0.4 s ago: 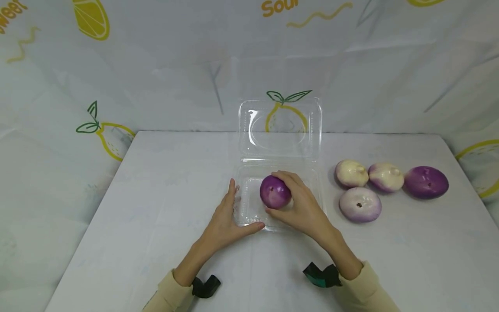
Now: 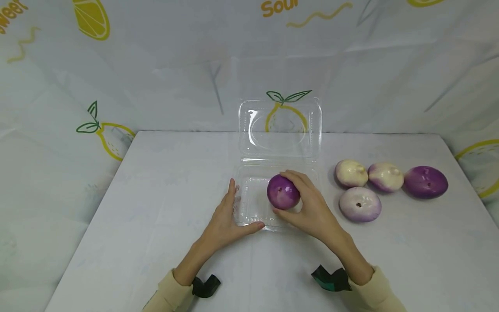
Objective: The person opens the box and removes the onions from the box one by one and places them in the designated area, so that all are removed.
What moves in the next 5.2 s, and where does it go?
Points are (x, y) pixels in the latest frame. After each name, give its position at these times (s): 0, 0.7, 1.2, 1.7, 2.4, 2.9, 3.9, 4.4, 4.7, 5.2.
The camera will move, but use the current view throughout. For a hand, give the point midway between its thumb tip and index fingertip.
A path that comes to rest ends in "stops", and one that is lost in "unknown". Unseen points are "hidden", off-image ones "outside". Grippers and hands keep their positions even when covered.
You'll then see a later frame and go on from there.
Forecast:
dark purple onion: (283, 192) (313, 192) (341, 196) (376, 199) (403, 203) (402, 207) stops
right hand: (284, 194) (314, 195) (343, 199) (377, 202) (404, 202) (404, 206) stops

